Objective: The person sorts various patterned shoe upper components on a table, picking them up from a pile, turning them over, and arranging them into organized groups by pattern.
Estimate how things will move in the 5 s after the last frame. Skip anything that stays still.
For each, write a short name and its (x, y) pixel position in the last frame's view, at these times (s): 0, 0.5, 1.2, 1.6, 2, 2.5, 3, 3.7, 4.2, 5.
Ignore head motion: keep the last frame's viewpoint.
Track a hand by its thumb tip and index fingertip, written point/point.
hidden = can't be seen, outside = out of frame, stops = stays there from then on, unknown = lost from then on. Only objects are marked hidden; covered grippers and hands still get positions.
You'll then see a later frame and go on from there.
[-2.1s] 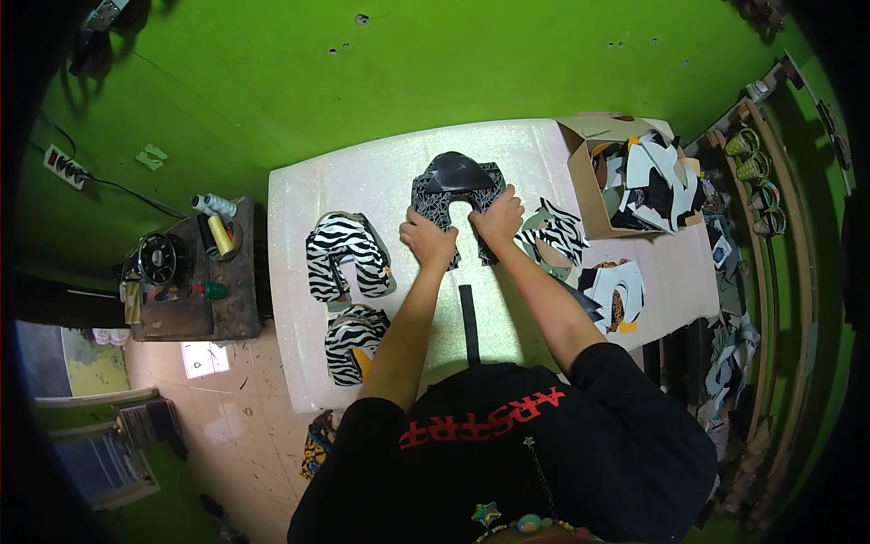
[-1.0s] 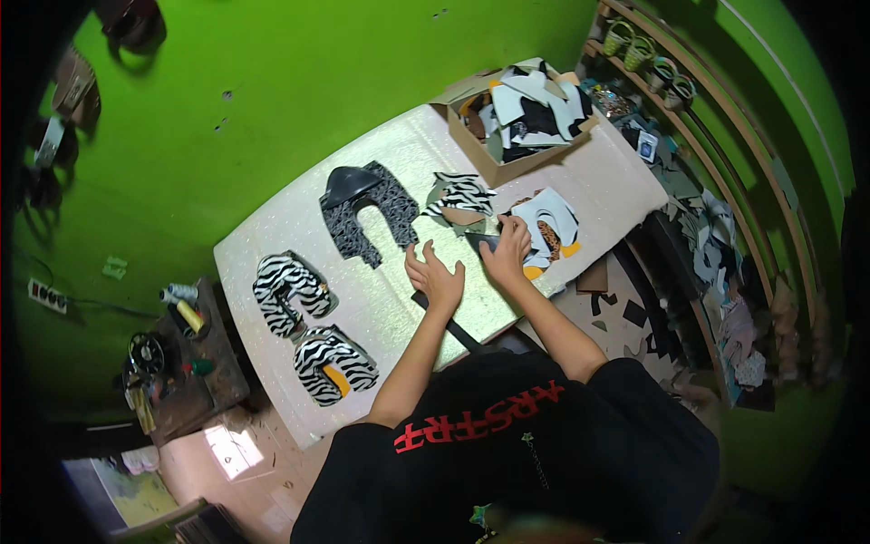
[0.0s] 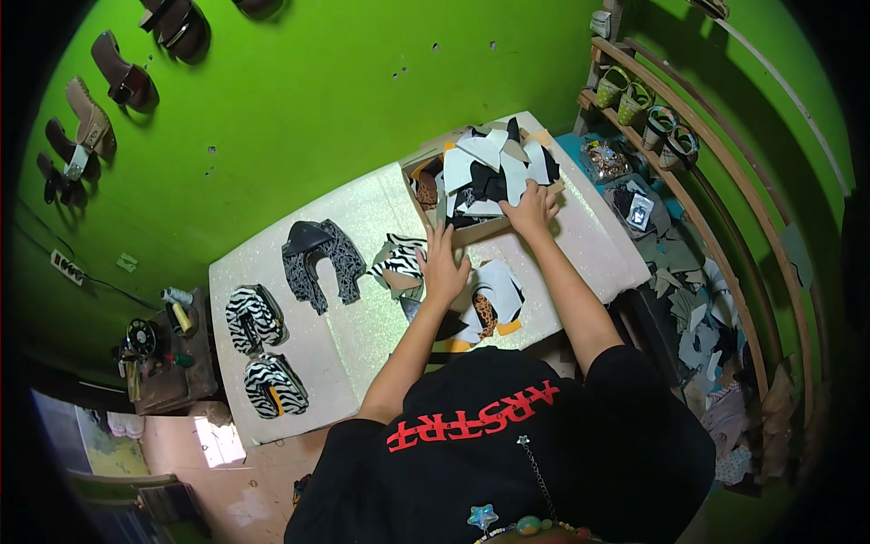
black U-shaped shoe upper: (457, 169) (453, 171) (450, 178) (405, 235) (385, 246) (396, 266) (392, 260) (444, 276) (486, 289) (531, 270)
left hand: (466, 260)/(449, 228) (463, 237)/(445, 204) (433, 214)/(436, 197) (401, 241)/(398, 223) (344, 264)/(325, 249) (381, 275)/(382, 267) (386, 269)/(389, 262) (439, 284)/(444, 277) (488, 286)/(492, 276) (523, 257)/(505, 232)
right hand: (506, 206)/(531, 181) (524, 174)/(525, 169) (495, 181)/(523, 150) (416, 238)/(419, 228) (423, 262)/(413, 235) (448, 261)/(447, 239) (482, 212)/(483, 205) (481, 202)/(487, 189) (480, 209)/(488, 198) (485, 185)/(491, 186)

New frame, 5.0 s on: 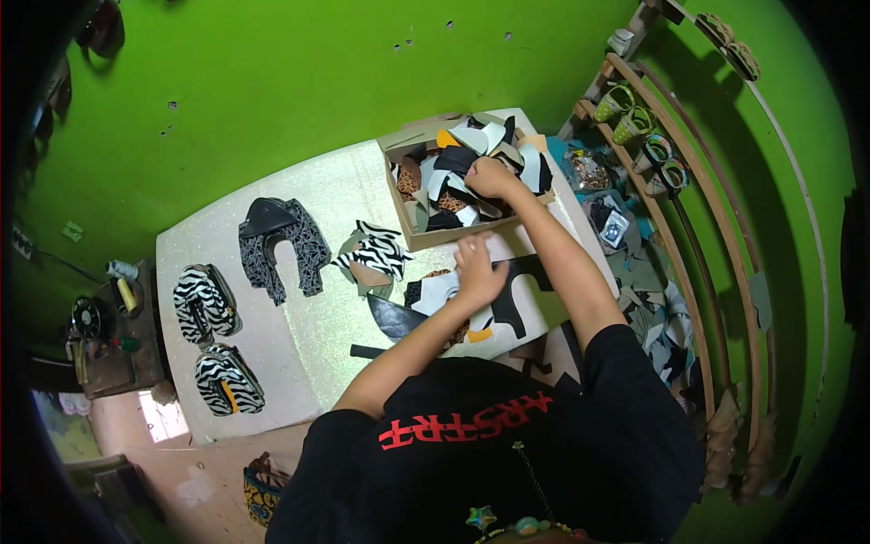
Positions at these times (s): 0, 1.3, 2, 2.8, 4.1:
black U-shaped shoe upper with white backing: hidden (467, 153) (473, 156) (530, 193) (509, 274)
web-patterned shoe upper: hidden (453, 145) (463, 133) (434, 124) (404, 205)
left hand: (499, 263)/(483, 235) (442, 154)/(434, 139) (452, 141)/(444, 131) (388, 131)/(386, 123) (378, 209)/(374, 198)
right hand: (466, 181)/(472, 182) (490, 162)/(492, 146) (453, 178)/(487, 150) (558, 169)/(549, 168) (518, 246)/(520, 249)

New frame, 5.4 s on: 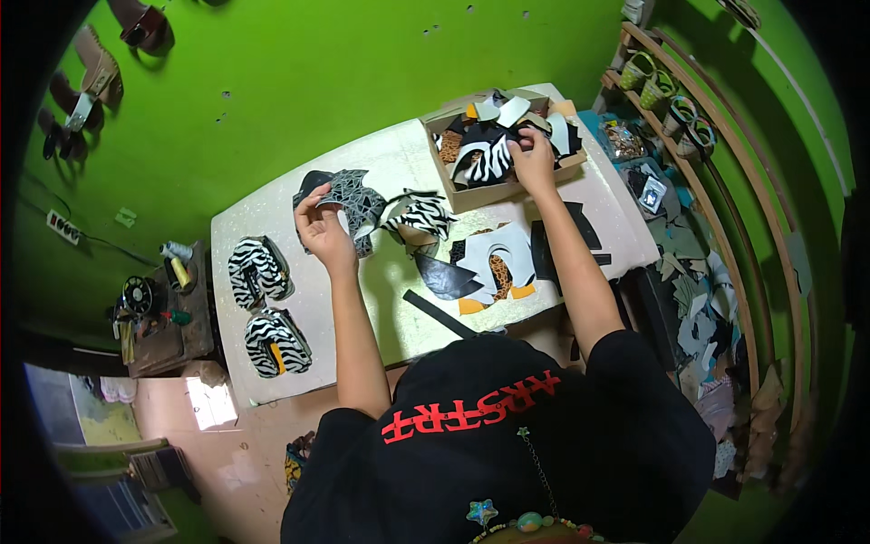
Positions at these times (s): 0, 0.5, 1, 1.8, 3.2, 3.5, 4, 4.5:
web-patterned shoe upper: (351, 201) (352, 237) (313, 218) (324, 199) (310, 223) stops
black toe cap piece: (446, 277) (446, 277) (446, 277) hidden (432, 269) (432, 273) (399, 224) (328, 199)
left hand: (328, 202)/(318, 197) (341, 221)/(345, 212) (313, 251)/(314, 247) (309, 223)/(294, 213) (387, 247)/(376, 224) (420, 269)/(416, 258) (383, 243)/(389, 241) (315, 226)/(316, 224)
right hand: (510, 142)/(520, 135) (368, 238)/(361, 214) (361, 195)/(365, 191) (362, 196)/(371, 193) (435, 288)/(455, 267) (434, 292)/(454, 266) (402, 221)/(409, 221) (343, 198)/(351, 176)

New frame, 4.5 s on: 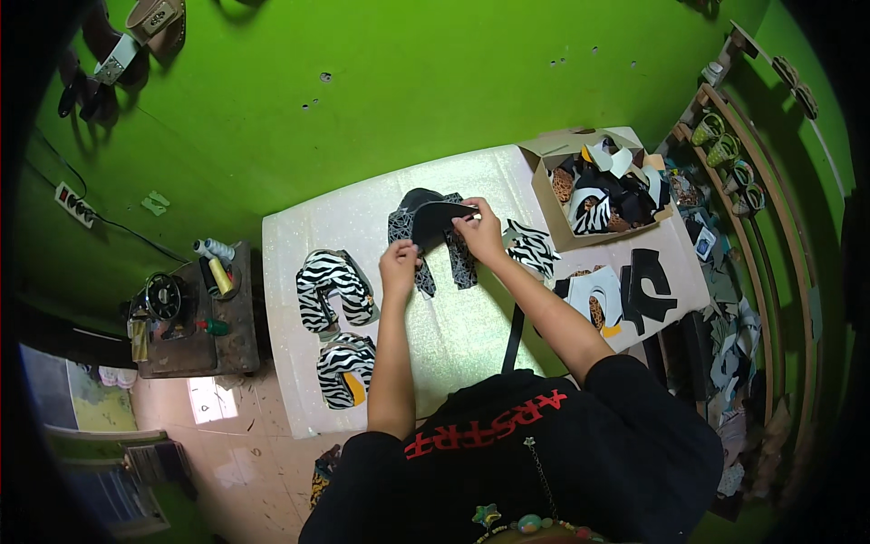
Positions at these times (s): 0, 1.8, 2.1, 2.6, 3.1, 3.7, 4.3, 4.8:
black toe cap piece: (547, 319) (547, 319) (547, 319) (553, 323) (585, 295) (653, 259) (662, 254) (662, 254)
black curved fabric piece: hidden hidden hidden hidden hidden hidden (602, 217) (584, 212)
left hand: (415, 247)/(414, 244) (505, 263)/(501, 252) (526, 282)/(522, 271) (536, 337)/(540, 306) (567, 299)/(558, 288) (585, 235)/(579, 225) (593, 205)/(597, 201) (569, 227)/(568, 224)
right hand: (456, 222)/(466, 200) (598, 218)/(607, 209) (593, 209)/(596, 207) (570, 211)/(576, 197) (593, 265)/(589, 259) (655, 272)/(657, 264) (634, 216)/(639, 203) (608, 180)/(609, 169)

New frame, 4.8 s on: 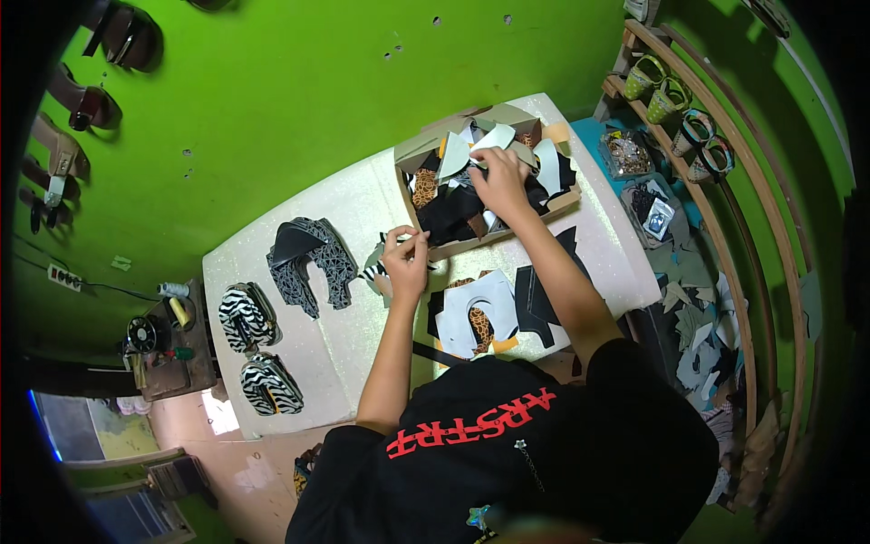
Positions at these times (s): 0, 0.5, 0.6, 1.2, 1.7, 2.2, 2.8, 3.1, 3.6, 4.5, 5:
zebra-striped piece: hidden (439, 177) (441, 184) (438, 212) (391, 268) stops
black curved fabric piece: (447, 215) (429, 223) (425, 227) (352, 225) (357, 241) (430, 182) (448, 233) (468, 246) (450, 242) (423, 228) (426, 226)
web-patterned shoe upper: (466, 180) (466, 180) (466, 180) (466, 180) (466, 180) (458, 175) (440, 168) (436, 204) (369, 203) (330, 292) (316, 293)
left hand: (423, 239)/(425, 234) (415, 245)/(413, 237) (414, 245)/(411, 237) (360, 242)/(347, 229) (359, 253)/(351, 242) (426, 212)/(418, 197) (448, 195)/(450, 198) (417, 191)/(424, 192) (365, 203)/(370, 201) (333, 284)/(330, 272) (318, 315)/(311, 301)
right hand: (472, 172)/(474, 158) (457, 173)/(449, 158) (465, 174)/(453, 174) (456, 204)/(448, 201) (435, 204)/(419, 198) (484, 173)/(481, 173) (463, 213)/(461, 208) (473, 234)/(474, 210) (477, 261)/(498, 242) (421, 232)/(434, 200) (355, 278)/(361, 263)

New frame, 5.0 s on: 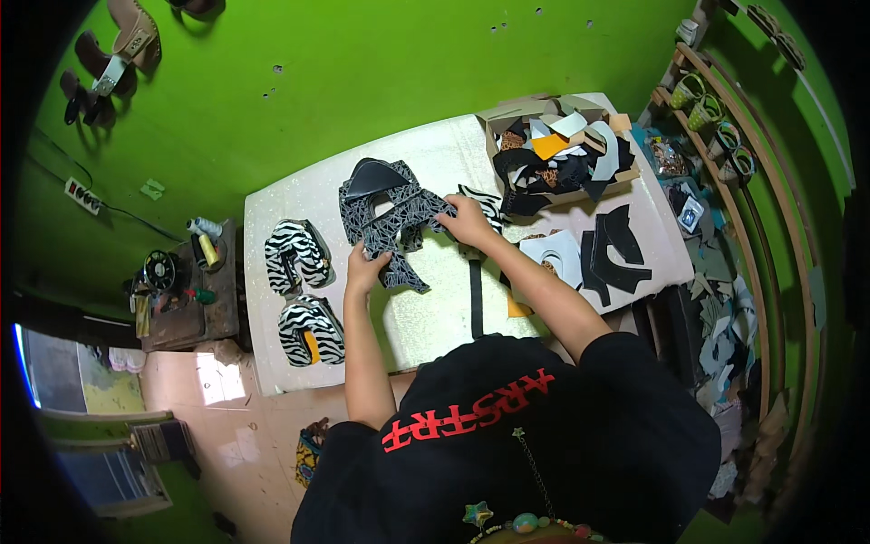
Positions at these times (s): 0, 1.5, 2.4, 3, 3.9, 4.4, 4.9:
black toe cap piece: (617, 228) (617, 228) (611, 226) (599, 242) (436, 222) (370, 185) (373, 185)
web-patterned shoe upper: (401, 223) (382, 193) stops
left hand: (387, 253)/(379, 240) (386, 230)/(367, 214) (560, 258)/(564, 244) (575, 248)/(574, 253) (415, 247)/(414, 239) (357, 208)/(351, 206) (357, 208)/(347, 204)
right hand: (436, 218)/(442, 206) (430, 219)/(443, 201) (607, 251)/(624, 237) (581, 262)/(584, 250) (456, 222)/(465, 214) (392, 185)/(402, 179) (398, 185)/(409, 176)

